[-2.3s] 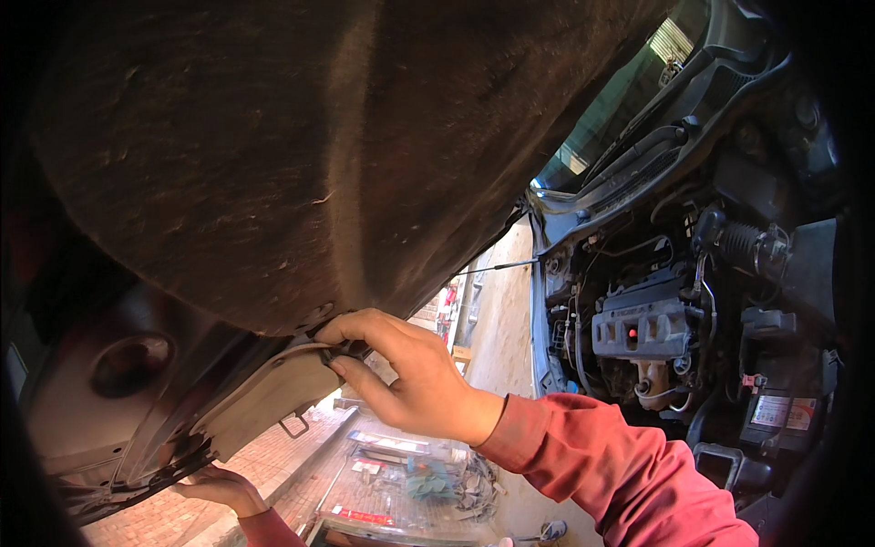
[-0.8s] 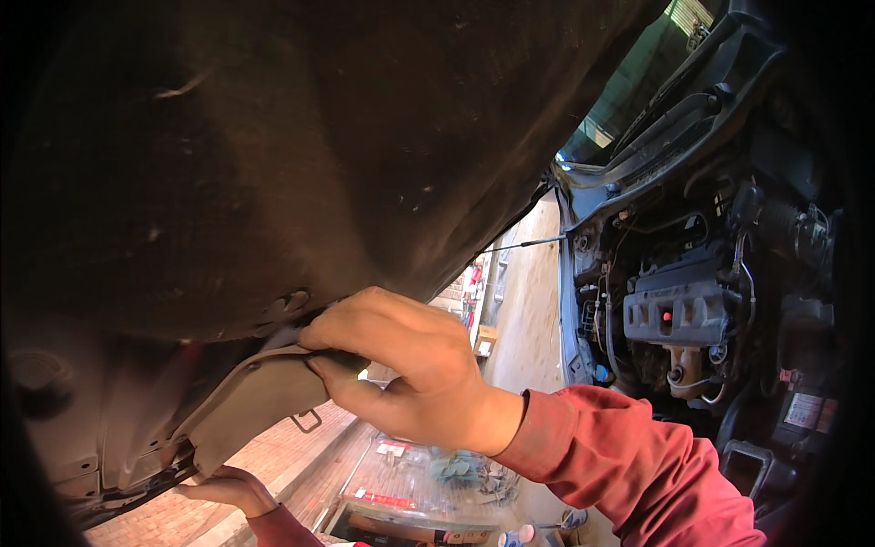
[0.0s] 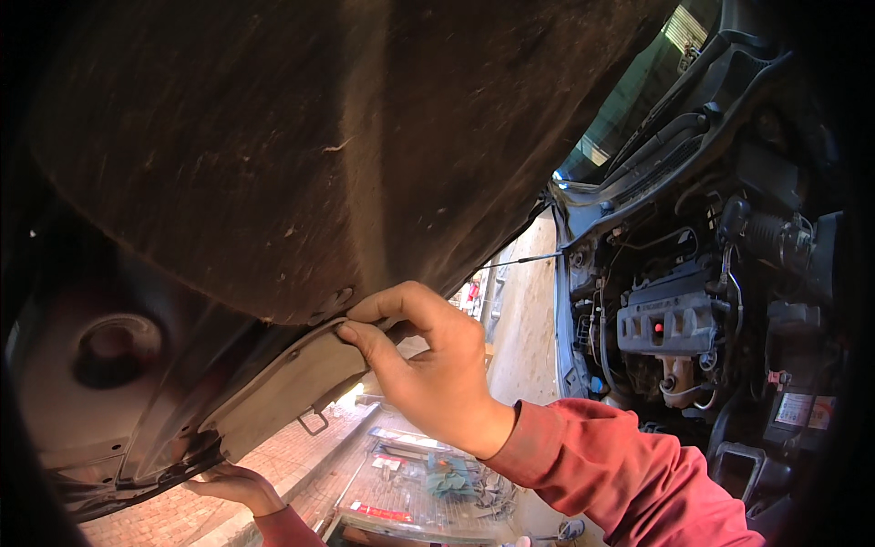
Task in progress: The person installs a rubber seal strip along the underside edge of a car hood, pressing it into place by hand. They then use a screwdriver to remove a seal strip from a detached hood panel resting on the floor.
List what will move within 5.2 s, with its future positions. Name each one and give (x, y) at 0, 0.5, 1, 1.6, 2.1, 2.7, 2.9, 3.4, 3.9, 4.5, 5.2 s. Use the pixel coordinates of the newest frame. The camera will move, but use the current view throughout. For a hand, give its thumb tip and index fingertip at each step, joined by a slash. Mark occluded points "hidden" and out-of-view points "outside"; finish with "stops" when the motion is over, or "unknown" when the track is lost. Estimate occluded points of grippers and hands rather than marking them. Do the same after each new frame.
beige rubber seal strip: (280, 387) (286, 380) (288, 387) (301, 369) stops
left hand: (179, 477)/(179, 436) (178, 478)/(178, 440) (183, 479)/(180, 439) (182, 475)/(180, 437) (181, 465)/(178, 447) (181, 471)/(171, 443) (182, 470)/(173, 442) (178, 466)/(171, 437) (188, 466)/(185, 443) (226, 431)/(215, 421) outside
right hand: (350, 327)/(365, 319) (351, 317)/(383, 321) (355, 320)/(381, 312) (402, 340)/(409, 327) (446, 395)/(443, 378) (391, 401)/(376, 315) (395, 404)/(378, 324) (406, 422)/(376, 341) (381, 413)/(379, 317) outside/(525, 523) outside

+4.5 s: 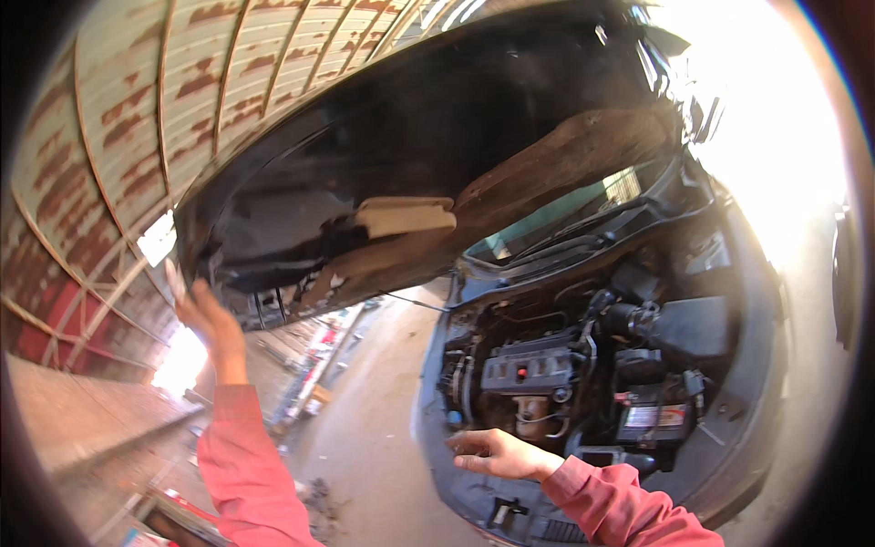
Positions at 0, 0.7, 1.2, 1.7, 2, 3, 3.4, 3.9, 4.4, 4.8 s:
small black plastic clip: hidden hidden hidden hidden hidden hidden hidden outside outside (487, 462)
left hand: (197, 281)/(177, 272) outside outside unknown
right hand: (456, 464)/(447, 445) outside outside outside outside outside outside outside outside (499, 472)/(492, 458)

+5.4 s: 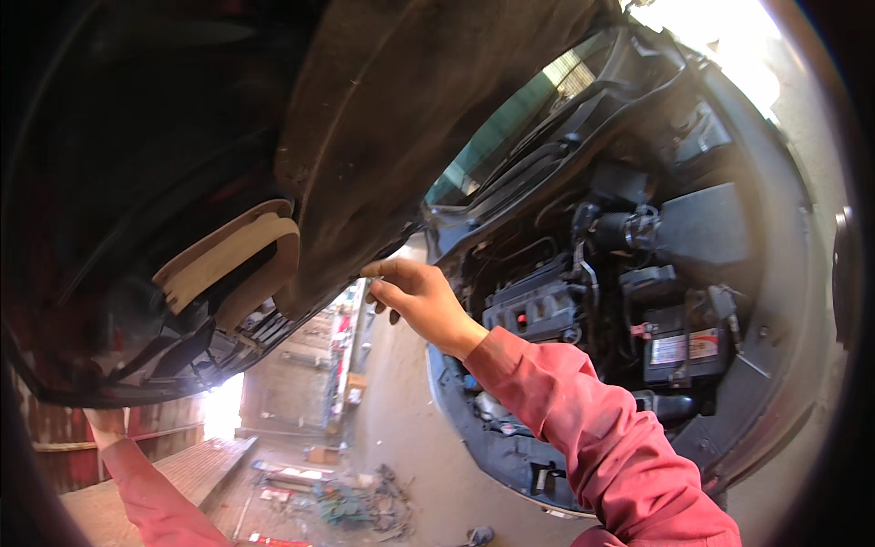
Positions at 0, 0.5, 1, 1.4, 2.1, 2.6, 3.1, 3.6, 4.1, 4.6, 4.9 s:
small black plastic clip: (362, 276) (311, 261) (282, 270) (276, 263) (276, 263) (277, 260) (280, 259) (278, 267) hidden hidden hidden
left hand: (80, 374)/(85, 356) (62, 404)/(72, 391) (58, 403)/(63, 392) (64, 407)/(65, 396) (70, 406)/(68, 396) (73, 409)/(69, 399) (75, 409)/(69, 399) (80, 416)/(72, 405) (81, 418)/(71, 408) (83, 424)/(72, 413) (83, 428)/(70, 415)
right hand: (374, 283)/(364, 281) (317, 264)/(310, 257) (291, 274)/(284, 268) (285, 264)/(279, 260) (288, 265)/(284, 258) (287, 265)/(285, 259) (285, 267)/(289, 252) (284, 274)/(285, 261) (282, 274)/(284, 259) (279, 272)/(285, 265) (276, 275)/(280, 265)

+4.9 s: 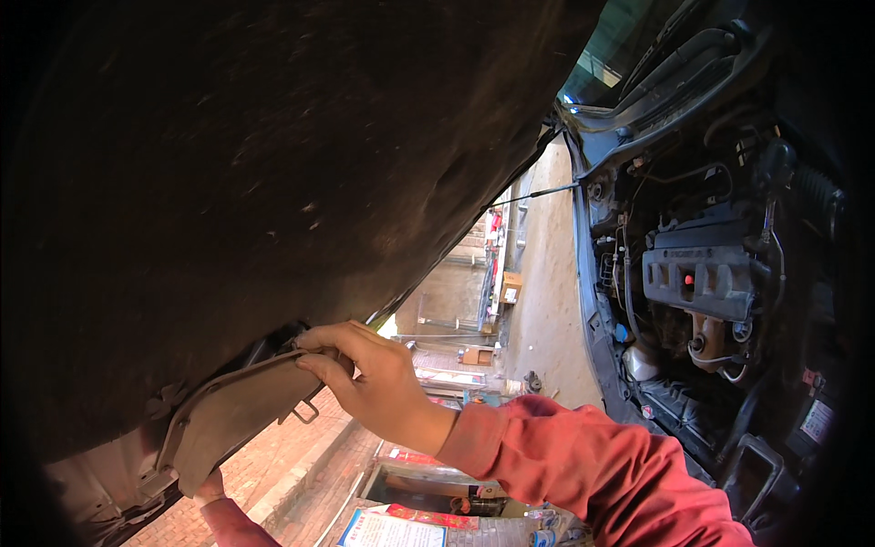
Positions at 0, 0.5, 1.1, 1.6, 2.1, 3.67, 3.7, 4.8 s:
beige rubber seal strip: (231, 405) (232, 399) (231, 377) (309, 341) stops
left hand: (201, 449)/(189, 442) (202, 450)/(185, 443) (192, 443)/(190, 433) (186, 423)/(189, 413) (239, 477)/(229, 441) (630, 503)/(635, 494) (630, 502)/(635, 495) (612, 543)/(617, 542)
right hand: (306, 361)/(308, 344) (305, 348)/(312, 337) (305, 333)/(326, 329) (349, 400)/(361, 364) (227, 498)/(230, 489) (373, 393)/(311, 350) (381, 388)/(312, 343) (480, 417)/(453, 366)

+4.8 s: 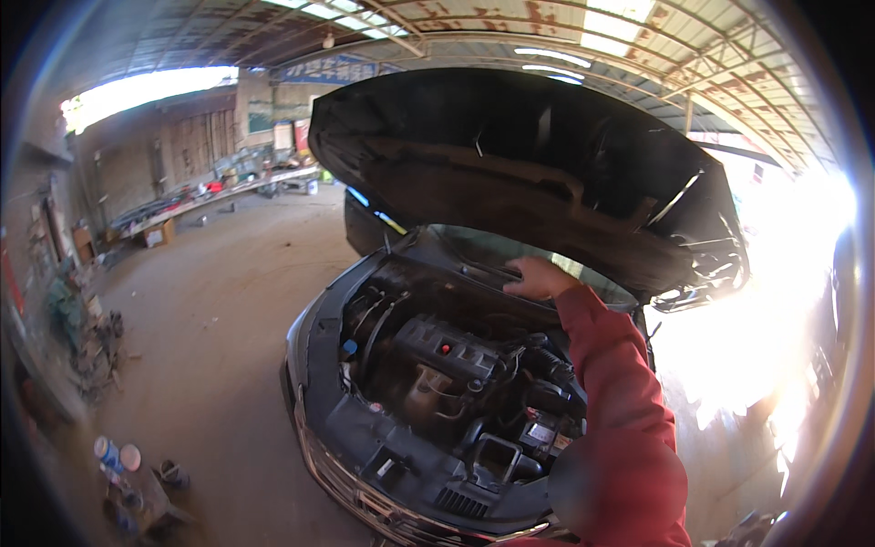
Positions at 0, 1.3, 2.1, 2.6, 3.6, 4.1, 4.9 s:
blue-handled screwdriver: hidden hidden hidden hidden (177, 538) (175, 507) (115, 394)
right hand: (503, 281)/(506, 250) outside outside (398, 499)/(415, 470) (415, 502)/(438, 482) (293, 437)/(313, 426) (165, 316)/(170, 317)

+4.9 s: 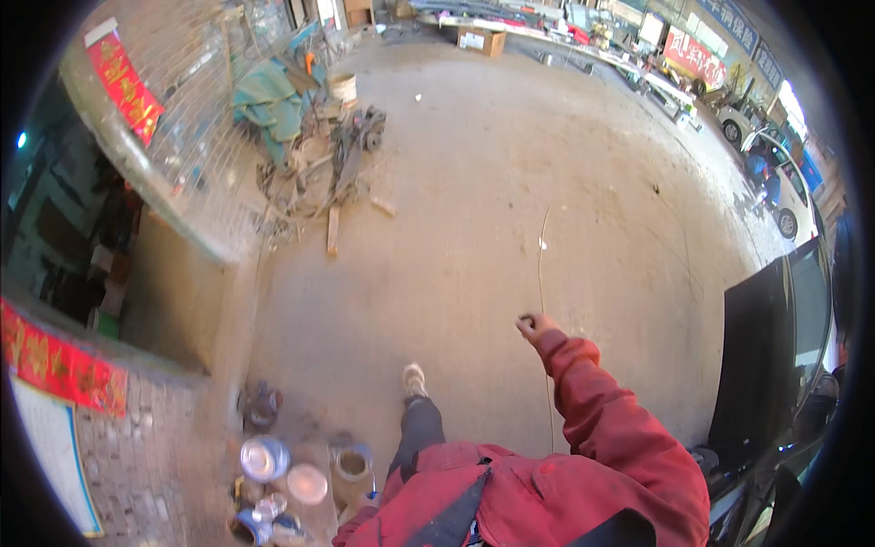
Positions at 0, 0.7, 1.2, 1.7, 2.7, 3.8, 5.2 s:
blue-handled screwdriver: (320, 394) (326, 197) (355, 132) (375, 94) hidden hidden (397, 7)
left hand: (382, 495)/(378, 499) (351, 190)/(344, 195) (394, 153)/(387, 159) (381, 91)/(374, 95) (391, 39)/(388, 42) (361, 42)/(359, 45) (380, 1)/(381, 1)
right hand: (514, 325)/(519, 321) (511, 246)/(516, 254) outside unknown

